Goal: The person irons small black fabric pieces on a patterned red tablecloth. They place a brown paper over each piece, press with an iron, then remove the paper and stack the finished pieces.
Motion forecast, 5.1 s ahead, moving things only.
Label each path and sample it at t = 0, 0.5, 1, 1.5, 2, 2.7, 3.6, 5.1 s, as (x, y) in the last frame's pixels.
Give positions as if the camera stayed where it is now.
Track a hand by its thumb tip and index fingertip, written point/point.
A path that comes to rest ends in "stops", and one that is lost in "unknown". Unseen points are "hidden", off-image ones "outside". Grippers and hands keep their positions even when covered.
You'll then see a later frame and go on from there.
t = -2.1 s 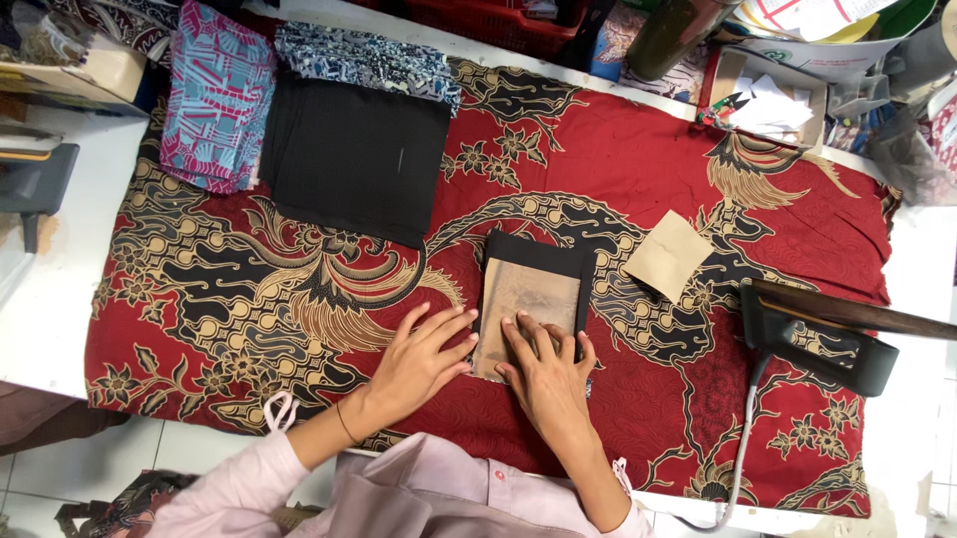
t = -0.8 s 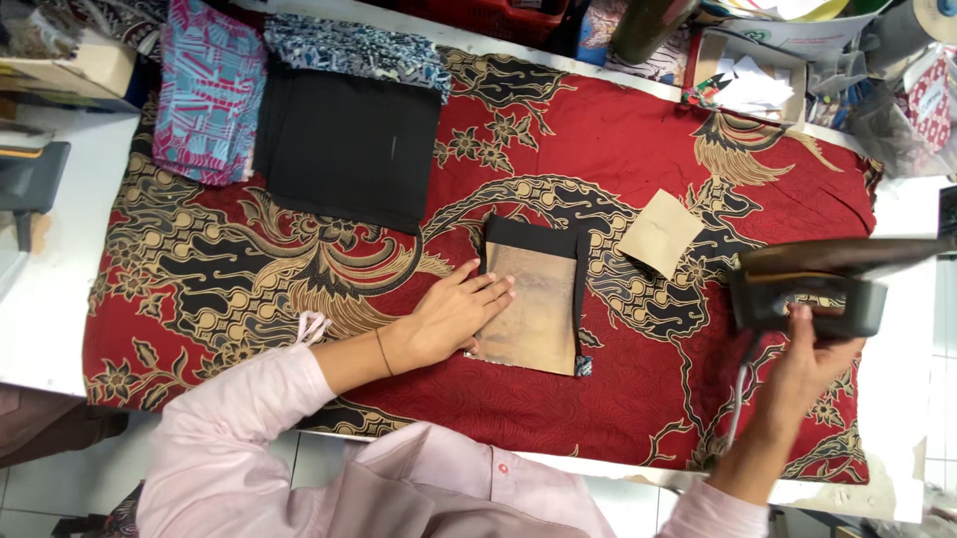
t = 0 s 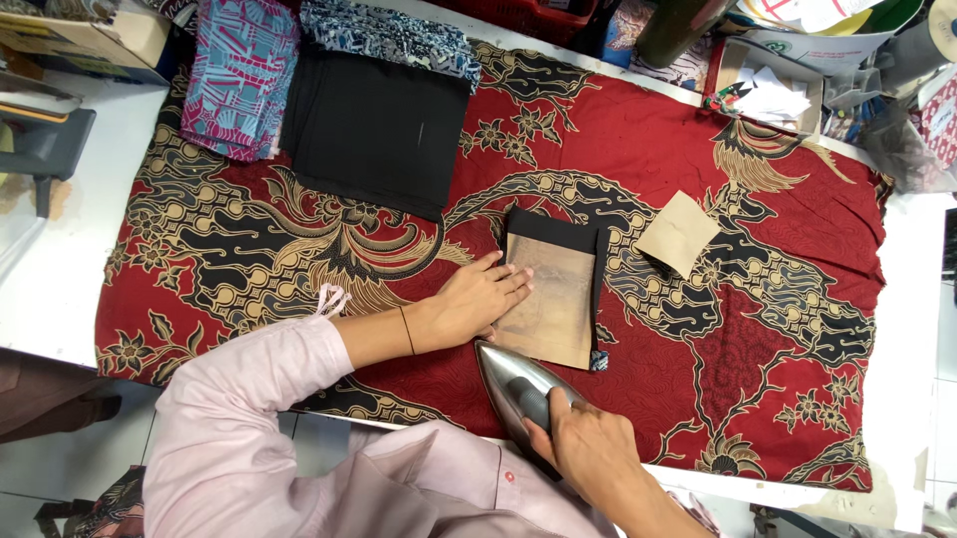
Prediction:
dark grey electric iron: (523, 398) (520, 387) (515, 355) (514, 337) (518, 314) (515, 285) (541, 266) (846, 289)
small brown paper: (676, 233) (676, 233) (676, 233) (676, 233) (676, 233) (676, 233) (676, 233) (519, 233)
large stained brown paper template: (544, 300) (544, 298) (557, 296) (563, 287) (542, 300) stops
folded black fabric piece with blue trim: (556, 235) (563, 220) (606, 199) (622, 173) (609, 132) (509, 248) stops
left hand: (486, 337)/(528, 281) (487, 311)/(524, 290) (491, 278)/(522, 282) (511, 267)/(514, 260) (514, 228)/(519, 237) (543, 222)/(540, 221) (492, 310)/(501, 296) (553, 348)/(554, 338)
right hand: (528, 423)/(561, 408) (517, 409)/(548, 397) (516, 373)/(546, 376) (513, 347)/(543, 354) (518, 324)/(547, 330) (517, 286)/(543, 295) (547, 242)/(581, 250) (551, 258)/(523, 245)

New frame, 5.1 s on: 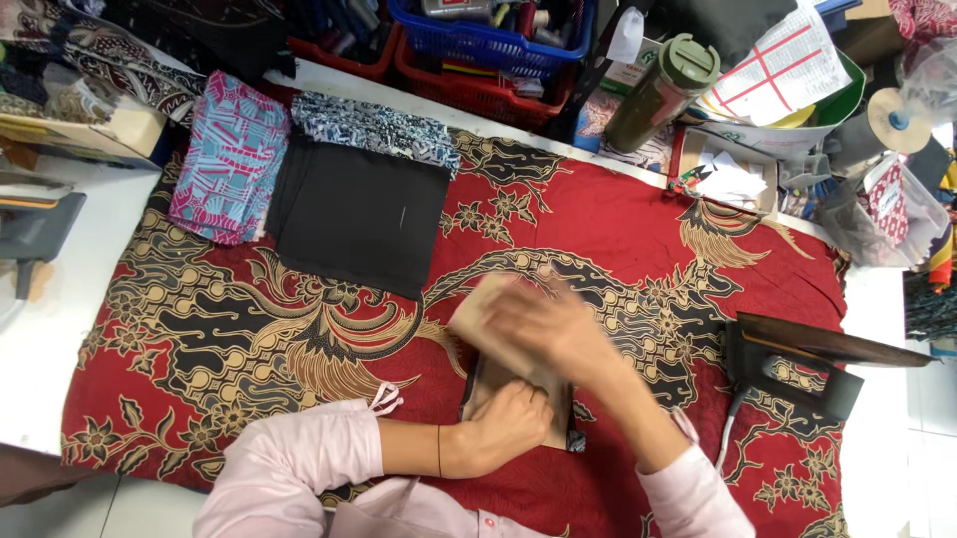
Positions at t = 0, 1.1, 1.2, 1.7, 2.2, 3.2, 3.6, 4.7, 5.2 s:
dark grey electric iron: (797, 368) (797, 368) (797, 368) (797, 368) (797, 368) (797, 368) (797, 368) (609, 375) (625, 388)
small brown paper: (490, 317) (506, 300) (549, 281) (655, 274) stops
folded black fabric piece with blue trim: (474, 386) (474, 386) (474, 386) (474, 386) (611, 318) (612, 347) (589, 338) (529, 352) (447, 377)
left hand: (529, 424)/(530, 413) (527, 411)/(526, 399) (529, 410)/(529, 399) (556, 379)/(589, 355) (539, 389)/(560, 367) (532, 391)/(553, 365) (537, 389)/(560, 365) (532, 407)/(541, 397) (476, 336)/(470, 315)
right hand: (522, 338)/(495, 326) (538, 319)/(510, 298) (579, 292)/(559, 268) (587, 348)/(594, 342) (575, 323)/(580, 297) (580, 364)/(592, 335) (614, 389)/(631, 362) (592, 357)/(640, 363) (506, 349)/(526, 312)

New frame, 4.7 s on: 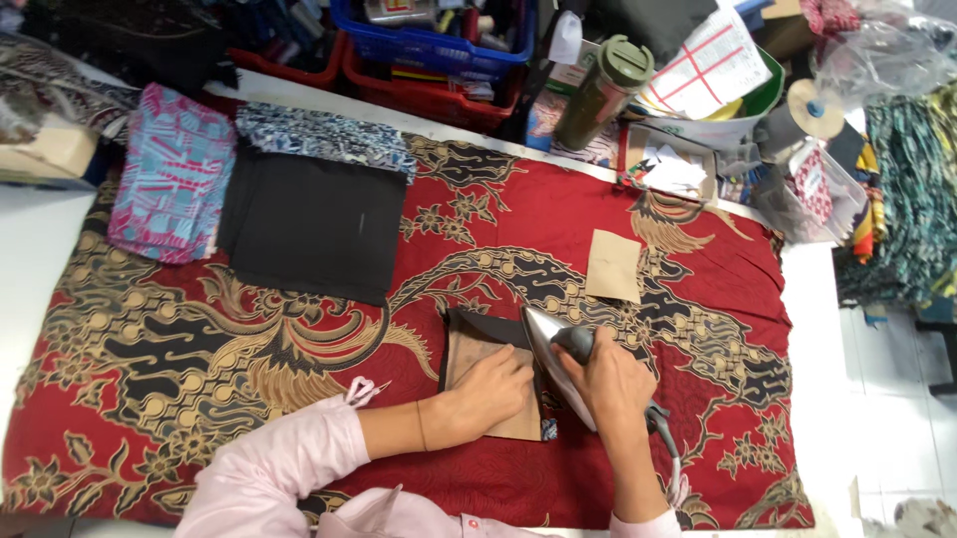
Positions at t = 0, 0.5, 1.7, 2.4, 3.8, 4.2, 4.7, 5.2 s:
dark grey electric iron: (573, 363) (588, 374) (588, 374) (588, 374) (588, 374) (588, 374) (567, 360) (568, 361)
folded black fabric piece with blue trim: (490, 329) (465, 324) (449, 317) (441, 314) (434, 306) (439, 305) (465, 312) (458, 314)
left hand: (502, 402)/(510, 392) (442, 337)/(435, 316) (440, 343)/(448, 318) (439, 344)/(443, 326) (439, 343)/(438, 336) (443, 343)/(439, 325) (441, 346)/(444, 335) (451, 398)/(448, 334)
right hand: (556, 347)/(600, 349) (472, 347)/(489, 309) (457, 310)/(465, 304) (456, 330)/(454, 313) (453, 339)/(449, 321) (454, 346)/(448, 325) (567, 342)/(583, 319) (571, 339)/(591, 332)

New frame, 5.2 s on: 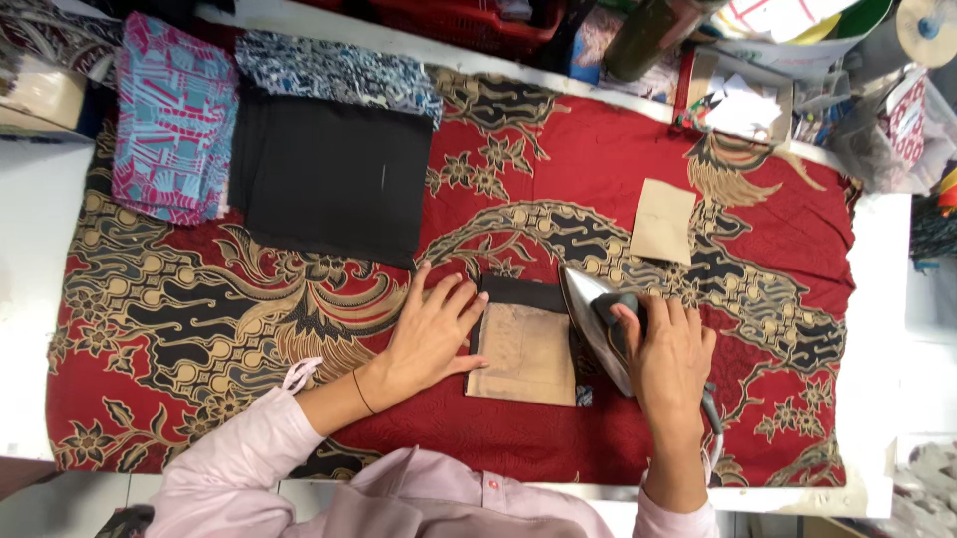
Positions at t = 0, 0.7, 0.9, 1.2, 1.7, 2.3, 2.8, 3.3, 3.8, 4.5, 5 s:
dark grey electric iron: (610, 326) (576, 294) (551, 284) (542, 279) (529, 276) (538, 282) (823, 294) (817, 304) stops
small brown paper: (662, 221) (662, 221) (662, 221) (662, 221) (662, 221) (662, 221) (662, 221) (664, 214) (556, 291) (497, 290) (629, 279)
left hand: (482, 361)/(480, 293) (481, 370)/(479, 300) (483, 371)/(480, 300) (498, 389)/(482, 317) (508, 407)/(490, 330) (530, 390)/(514, 364) (523, 390)/(512, 363) (518, 386)/(513, 355) (501, 390)/(506, 364) (503, 399)/(502, 374) (504, 386)/(507, 368)
right hand: (620, 307)/(642, 300) (544, 296)/(589, 278) (519, 294)/(561, 271) (511, 292)/(546, 265) (497, 303)/(531, 272) (500, 298)/(531, 267) (848, 294)/(839, 291) (657, 248)/(675, 192) (560, 329)/(541, 282) (506, 320)/(482, 278) (633, 336)/(625, 276)

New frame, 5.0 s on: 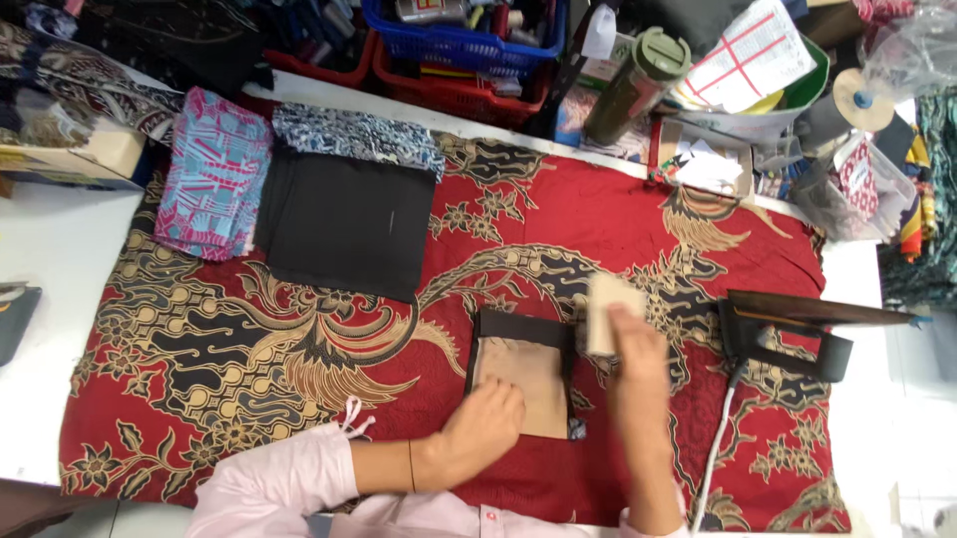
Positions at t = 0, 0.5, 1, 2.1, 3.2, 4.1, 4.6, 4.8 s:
small brown paper: (613, 314) (668, 342) (668, 342) hidden hidden hidden hidden hidden
large stained brown paper template: (523, 383) (519, 392) (580, 403) (657, 301) stops
folded black fabric piece with blue trim: (523, 330) (552, 338) (542, 374) (539, 383) (533, 228) (542, 219) (538, 221) (534, 224)
left hand: (504, 424)/(507, 407) (477, 329)/(498, 325) (480, 326)/(494, 320) (451, 430)/(465, 418) (494, 168)/(491, 178) (504, 267)/(502, 256) (495, 261)/(495, 258) (485, 274)/(488, 271)
right hand: (623, 371)/(610, 313) (538, 445)/(534, 414) (653, 439)/(649, 430) (546, 460)/(558, 427) (574, 191)/(575, 186) (561, 279)/(568, 258) (578, 272)/(570, 260) (583, 287)/(567, 268)

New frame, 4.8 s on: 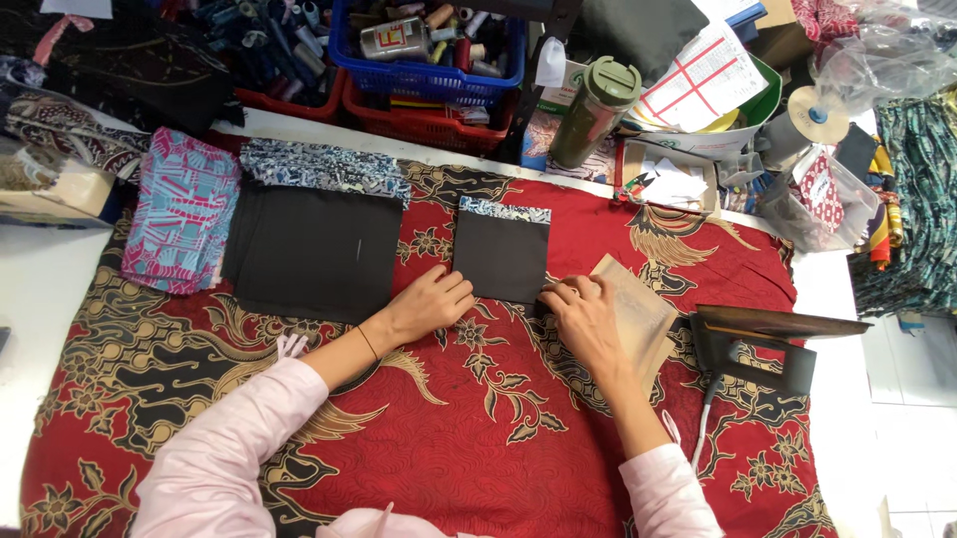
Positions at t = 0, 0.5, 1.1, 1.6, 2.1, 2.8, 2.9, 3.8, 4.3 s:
dark grey electric iron: (758, 345) (758, 345) (758, 345) (758, 345) (758, 345) (770, 354) (749, 366) (753, 414) (779, 370)
chalk-marked black fabric piece with blue trim: (320, 248) (320, 248) (328, 249) (323, 239) (314, 243) (497, 457) (499, 443) (494, 413) (515, 375)
left hand: (460, 302)/(463, 299) (353, 179)/(358, 163) (361, 173)/(356, 164) (358, 165)/(356, 159) (350, 178)/(341, 164) (493, 367)/(502, 350) (485, 354)/(493, 336) (468, 363)/(467, 342) (505, 349)/(500, 333)
right hand: (559, 311)/(542, 293) (628, 402)/(628, 381) (656, 393)/(662, 377) (665, 382)/(668, 373) (717, 390)/(725, 386) (768, 354)/(784, 353) (745, 367)/(770, 373) (766, 392)/(773, 384) (711, 405)/(729, 407)

